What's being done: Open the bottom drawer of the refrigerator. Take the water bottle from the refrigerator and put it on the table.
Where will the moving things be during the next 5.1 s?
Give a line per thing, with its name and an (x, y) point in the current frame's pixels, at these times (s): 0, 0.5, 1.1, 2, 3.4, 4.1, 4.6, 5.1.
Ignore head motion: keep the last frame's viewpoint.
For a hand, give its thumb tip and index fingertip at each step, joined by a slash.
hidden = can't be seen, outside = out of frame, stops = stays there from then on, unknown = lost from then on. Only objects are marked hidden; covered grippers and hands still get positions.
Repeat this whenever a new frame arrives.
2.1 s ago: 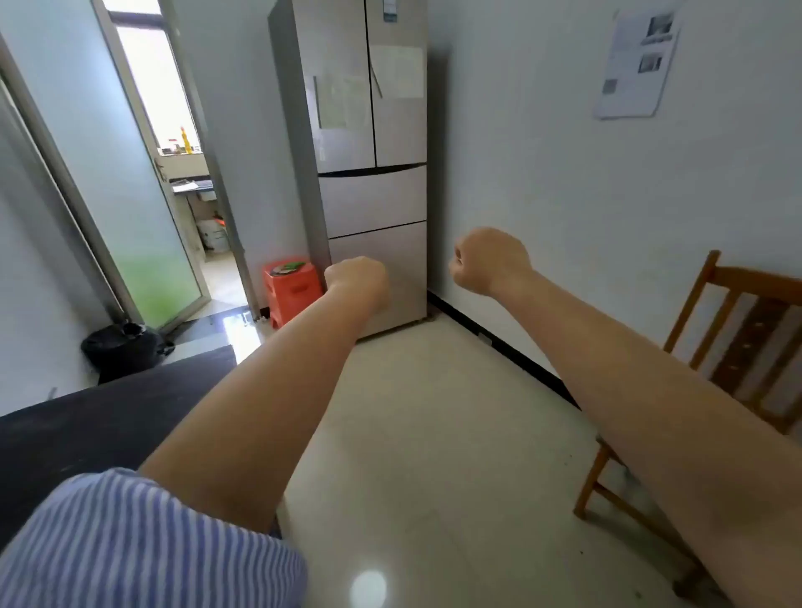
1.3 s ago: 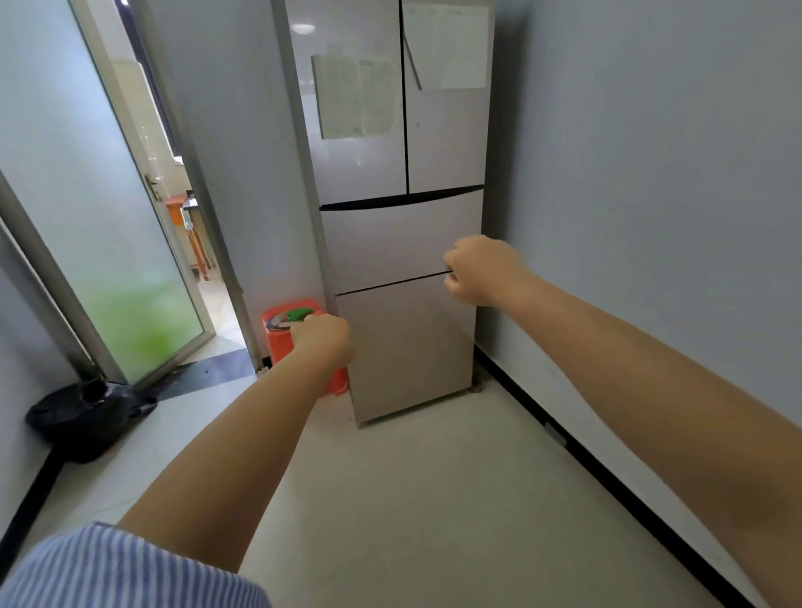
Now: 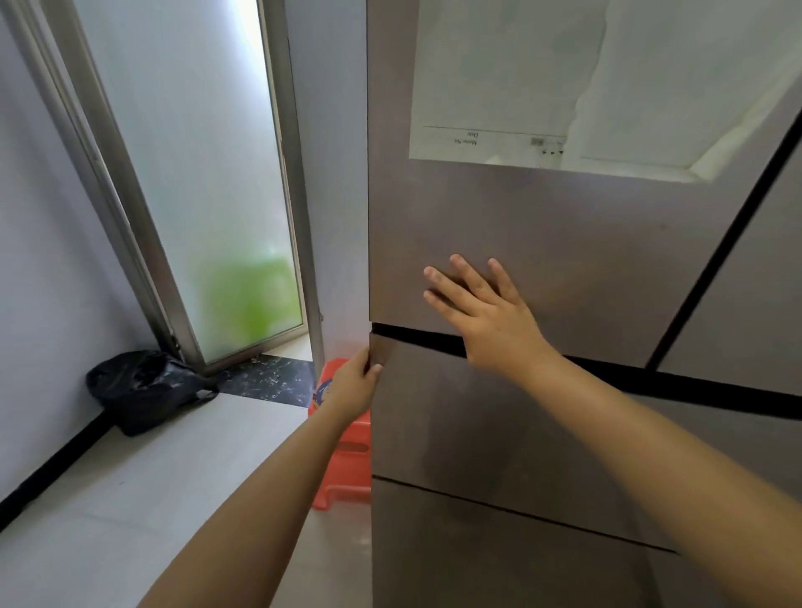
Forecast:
refrigerator compartment door: (564, 445) (604, 510) outside outside outside stops
clear plastic drawer: hidden hidden (530, 372) (530, 372) (559, 414) (600, 529) (615, 540) (615, 540)
red-label water bottle: hidden hidden hidden hidden hidden (539, 511) (539, 511) (526, 484)
left hand: (372, 367)/(376, 360) (309, 528)/(325, 461) outside unknown
right hand: (477, 332)/(435, 293) (430, 448)/(429, 407) unknown

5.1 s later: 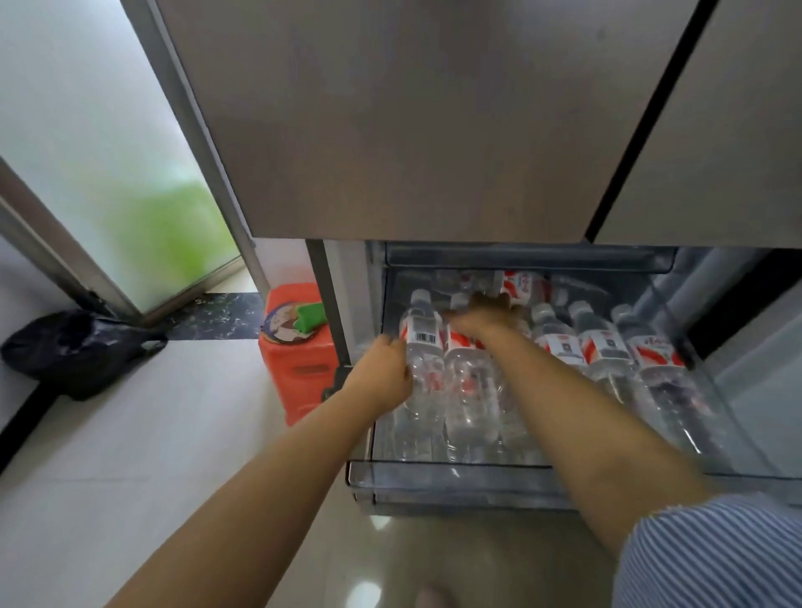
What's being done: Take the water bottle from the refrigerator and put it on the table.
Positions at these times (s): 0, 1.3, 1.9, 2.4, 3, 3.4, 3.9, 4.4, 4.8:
red-label water bottle: (424, 370) outside hidden hidden hidden hidden hidden hidden hidden
red-label water bottle: (469, 382) (227, 546) hidden hidden hidden hidden hidden hidden hidden
left hand: (401, 364)/(397, 350) (3, 511)/outside unknown
right hand: (438, 305)/(462, 317) (139, 403)/(194, 363) unknown

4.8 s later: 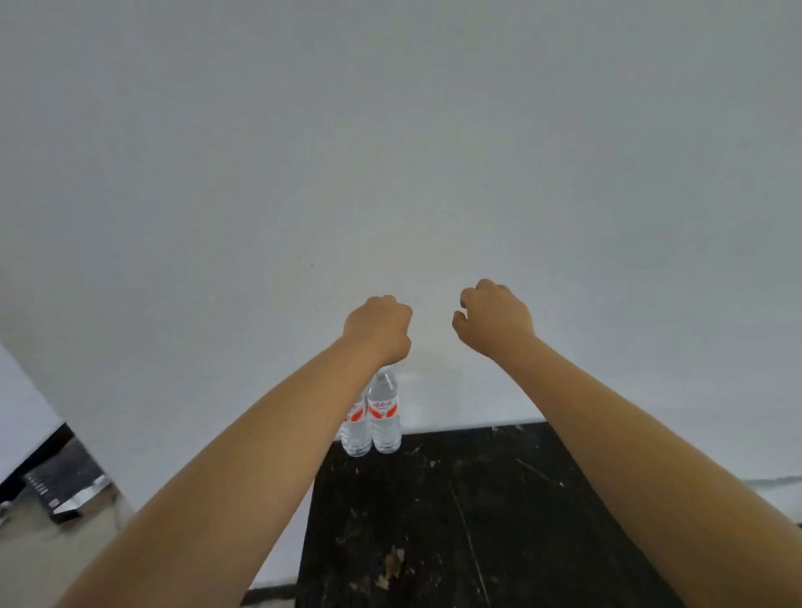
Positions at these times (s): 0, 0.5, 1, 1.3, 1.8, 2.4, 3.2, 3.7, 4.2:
left hand: (396, 328)/(399, 318) outside unknown

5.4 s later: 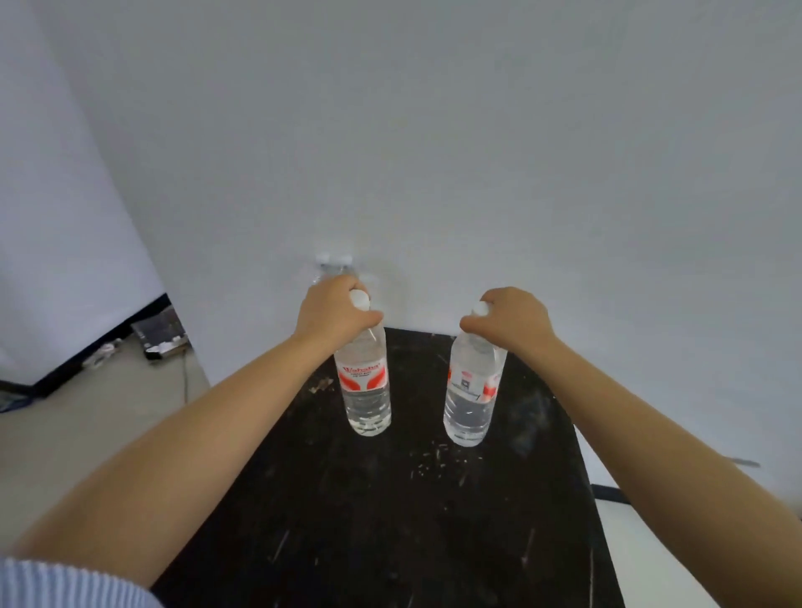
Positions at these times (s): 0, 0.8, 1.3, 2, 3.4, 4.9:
red-label water bottle: (363, 372) (370, 299) (374, 307) (368, 297) hidden hidden
red-label water bottle: (474, 380) (394, 291) (391, 301) stops
left hand: (382, 310)/(368, 299) (375, 262)/(370, 258) (379, 270)/(374, 265) (360, 265)/(372, 258) unknown
right hand: (458, 315)/(476, 303) (393, 265)/(405, 263) (385, 268)/(400, 270) (404, 277)/(407, 275) unknown

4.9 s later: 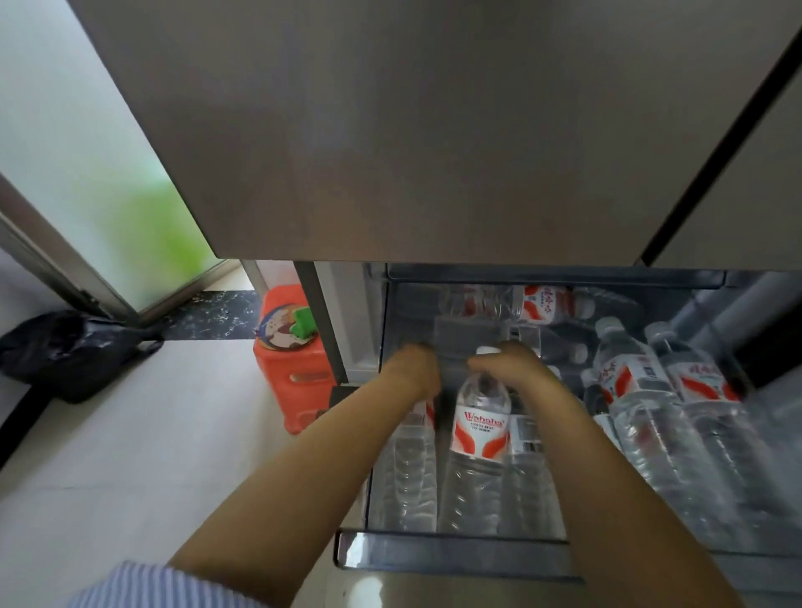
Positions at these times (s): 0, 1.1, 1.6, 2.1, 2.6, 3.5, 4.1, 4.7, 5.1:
red-label water bottle: (411, 454) outside hidden hidden hidden hidden hidden hidden hidden
red-label water bottle: (477, 445) (422, 590) hidden hidden hidden hidden hidden hidden hidden
left hand: (429, 372)/(423, 365) (223, 472)/(205, 479) unknown
right hand: (465, 366)/(475, 366) (362, 344)/(404, 348) unknown

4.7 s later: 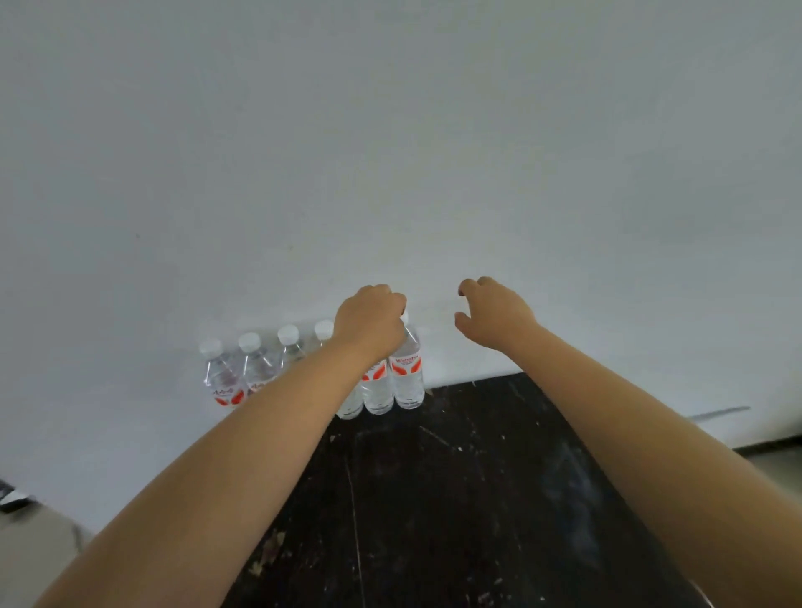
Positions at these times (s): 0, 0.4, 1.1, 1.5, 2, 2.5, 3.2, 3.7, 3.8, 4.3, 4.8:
left hand: (388, 309)/(394, 307) (560, 411)/(561, 399) unknown
right hand: (458, 307)/(463, 289) (776, 424)/(743, 350) unknown

